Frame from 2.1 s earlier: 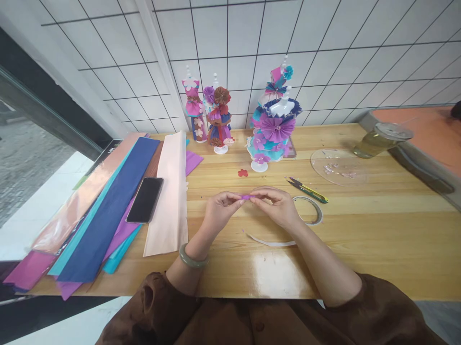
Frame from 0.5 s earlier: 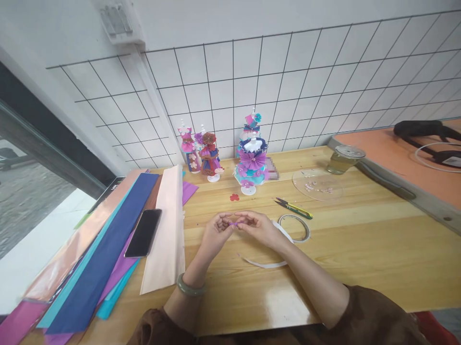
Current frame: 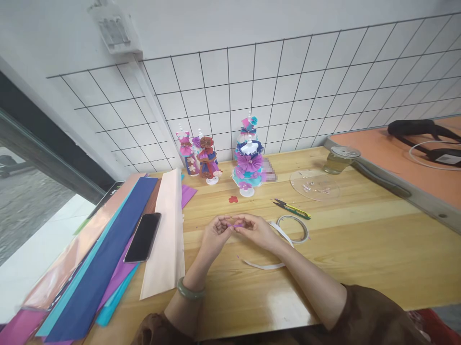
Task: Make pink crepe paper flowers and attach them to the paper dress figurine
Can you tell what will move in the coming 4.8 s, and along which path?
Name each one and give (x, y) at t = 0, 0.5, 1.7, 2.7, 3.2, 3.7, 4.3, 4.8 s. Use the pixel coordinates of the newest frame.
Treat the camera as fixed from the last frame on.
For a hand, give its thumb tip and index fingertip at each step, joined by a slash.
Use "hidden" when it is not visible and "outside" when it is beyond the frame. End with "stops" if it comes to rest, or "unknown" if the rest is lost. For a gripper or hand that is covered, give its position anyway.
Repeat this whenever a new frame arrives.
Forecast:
left hand: (235, 227)/(231, 219) (237, 230)/(236, 220) (226, 222)/(227, 224) (233, 228)/(234, 216) (232, 227)/(236, 223) (234, 228)/(237, 223) (236, 230)/(238, 223) (233, 227)/(236, 223)

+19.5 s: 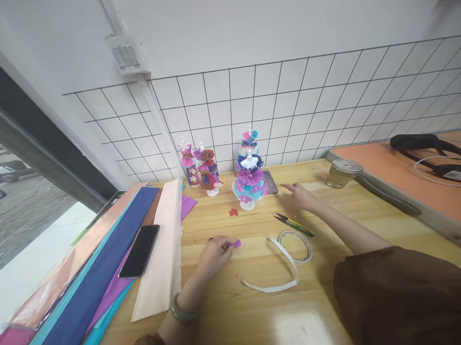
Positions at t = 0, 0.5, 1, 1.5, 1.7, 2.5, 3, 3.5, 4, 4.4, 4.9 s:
small purple-pink crepe paper piece: (236, 243) (240, 245) (241, 254) (241, 250) (243, 252) (232, 238) (250, 255) (249, 253) (246, 249) (249, 252) (255, 259)
roll of white double-sided tape: (295, 246) (295, 246) (295, 246) (295, 246) (295, 246) (295, 246) (293, 250) (292, 253) (275, 263) (286, 258) (293, 265)
left hand: (231, 247)/(235, 248) (235, 249)/(239, 249) (241, 257)/(245, 259) (243, 257)/(245, 247) (241, 254)/(244, 253) (231, 242)/(231, 244) (247, 258)/(246, 259) (245, 259)/(247, 261) (243, 255)/(243, 257) (245, 257)/(245, 259) (252, 264)/(251, 265)
right hand: (291, 198)/(282, 185) (269, 251)/(257, 233) (247, 257)/(244, 258) (249, 253)/(243, 253) (247, 255)/(242, 254) (256, 281)/(255, 285) (224, 312)/(216, 309) outside (240, 310)/(236, 307) (273, 270)/(275, 273) (272, 271)/(265, 267)

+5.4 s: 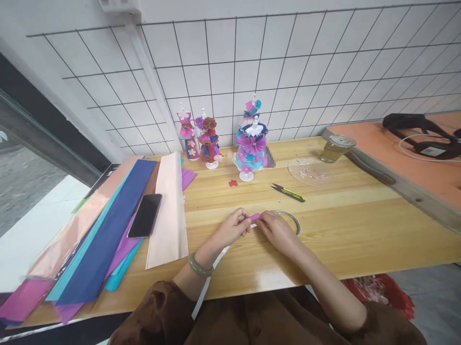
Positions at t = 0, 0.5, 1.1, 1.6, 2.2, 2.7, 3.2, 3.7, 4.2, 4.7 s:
small purple-pink crepe paper piece: (255, 218) (251, 214) (235, 203) (246, 207) (243, 206) (242, 205) (243, 207) (239, 202) (251, 211) (253, 213)
roll of white double-sided tape: (286, 223) (277, 223) stops
left hand: (253, 219)/(251, 222) (248, 217)/(248, 220) (236, 206)/(235, 209) (246, 211)/(244, 214) (244, 211)/(242, 213) (242, 209)/(240, 212) (243, 211)/(241, 212) (240, 206)/(237, 209) (250, 215)/(249, 218) (253, 220)/(254, 219)
right hand: (258, 220)/(257, 225) (266, 211)/(261, 217) (263, 215)/(261, 212) (257, 223)/(248, 215) (253, 226)/(249, 215) (254, 224)/(251, 224) (255, 224)/(251, 217) (254, 225)/(251, 226) (256, 222)/(254, 222) (257, 220)/(254, 220)

